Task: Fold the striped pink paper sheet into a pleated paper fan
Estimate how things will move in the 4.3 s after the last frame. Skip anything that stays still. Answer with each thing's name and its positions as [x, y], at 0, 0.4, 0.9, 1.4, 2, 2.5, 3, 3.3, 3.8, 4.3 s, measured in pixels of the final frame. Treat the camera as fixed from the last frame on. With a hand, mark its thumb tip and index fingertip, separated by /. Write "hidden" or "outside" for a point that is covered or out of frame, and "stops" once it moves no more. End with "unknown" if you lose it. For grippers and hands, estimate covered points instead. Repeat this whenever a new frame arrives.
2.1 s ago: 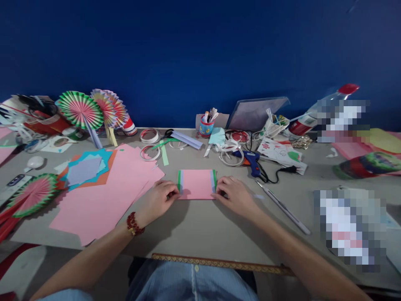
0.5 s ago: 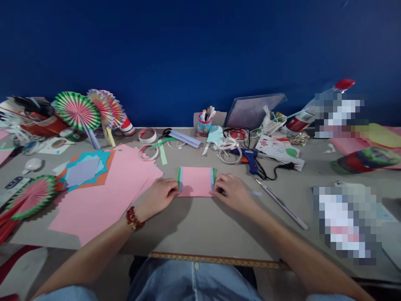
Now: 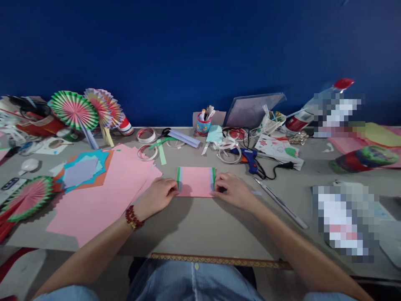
left hand: [177, 189]/[175, 194] [177, 190]/[175, 194] [177, 190]/[175, 194] [177, 190]/[175, 195] [177, 191]/[175, 195] [177, 190]/[175, 194] [177, 190]/[175, 194] [177, 190]/[175, 194] [177, 191]/[174, 194] [173, 191]/[187, 185]
right hand: [211, 192]/[218, 193] [211, 193]/[218, 193] [211, 193]/[217, 194] [211, 193]/[217, 193] [211, 193]/[217, 194] [211, 193]/[217, 193] [211, 193]/[216, 194] [211, 194]/[217, 194] [212, 194]/[216, 192] [216, 197]/[202, 195]

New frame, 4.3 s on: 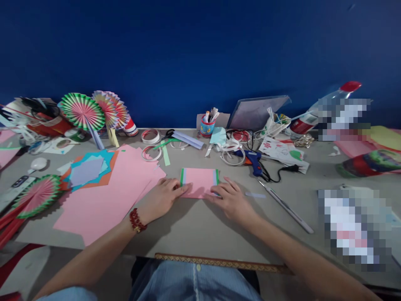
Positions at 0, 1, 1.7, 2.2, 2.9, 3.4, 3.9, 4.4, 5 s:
left hand: [177, 192]/[190, 186] [189, 232]/[191, 196] [176, 212]/[176, 193] [192, 202]/[197, 196] [190, 193]/[197, 190] [183, 198]/[186, 199] [183, 195]/[182, 197] [182, 189]/[180, 192] [182, 187]/[180, 190]
right hand: [219, 199]/[205, 196] [238, 208]/[217, 200] [212, 200]/[207, 193] [197, 213]/[190, 199] [217, 195]/[210, 193] [215, 199]/[213, 200] [212, 198]/[211, 199] [214, 195]/[211, 197] [214, 195]/[212, 196]

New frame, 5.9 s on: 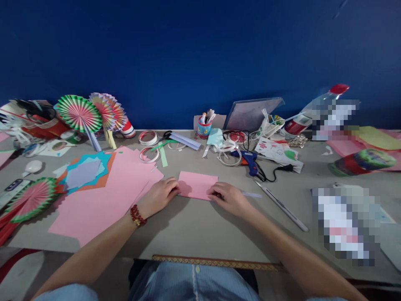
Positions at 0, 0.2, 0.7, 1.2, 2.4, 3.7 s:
left hand: [180, 189]/[178, 192] [180, 189]/[178, 192] [180, 189]/[177, 192] [180, 189]/[178, 192] [181, 189]/[178, 192] [197, 236]/[204, 195]

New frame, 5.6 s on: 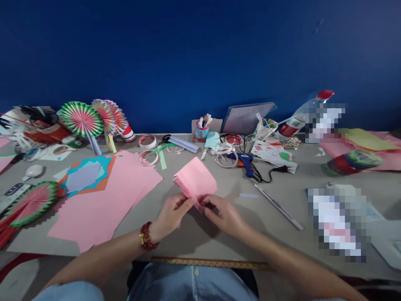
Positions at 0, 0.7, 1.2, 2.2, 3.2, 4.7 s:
striped pink paper sheet: [195, 181] [196, 185] [197, 190] [197, 186] stops
left hand: [195, 198]/[199, 203] [187, 196]/[193, 193] [183, 199]/[182, 199] [181, 190]/[179, 194] stops
right hand: [203, 207]/[202, 210] [212, 197]/[207, 196] [213, 201]/[210, 203] [213, 192]/[212, 195] stops

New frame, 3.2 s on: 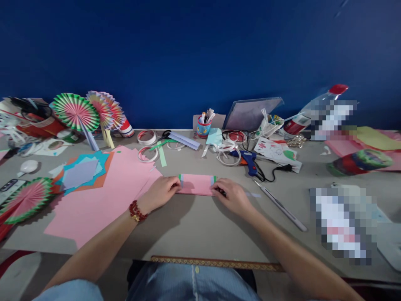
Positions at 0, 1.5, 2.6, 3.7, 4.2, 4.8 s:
left hand: [179, 186]/[179, 189] [180, 186]/[178, 190] [179, 186]/[178, 190] [180, 186]/[178, 190] [179, 187]/[178, 189] [184, 194]/[190, 184]

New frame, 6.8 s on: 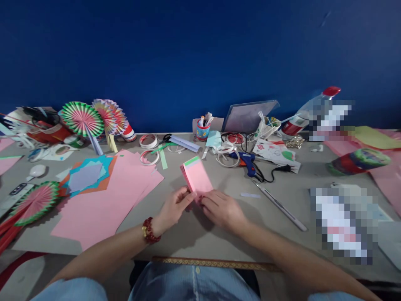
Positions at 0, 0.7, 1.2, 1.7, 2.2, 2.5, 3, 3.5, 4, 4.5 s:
striped pink paper sheet: [197, 178] [201, 186] stops
left hand: [196, 192]/[199, 196] [188, 191]/[192, 188] [186, 197]/[185, 198] [186, 190]/[186, 193] stops
right hand: [204, 204]/[201, 205] [213, 195]/[209, 194] [214, 200]/[213, 201] [213, 193]/[210, 194] [213, 192]/[210, 193] [213, 192]/[210, 193] [213, 191]/[210, 193] [213, 192]/[211, 193] [216, 190]/[216, 193] [218, 190]/[219, 193]

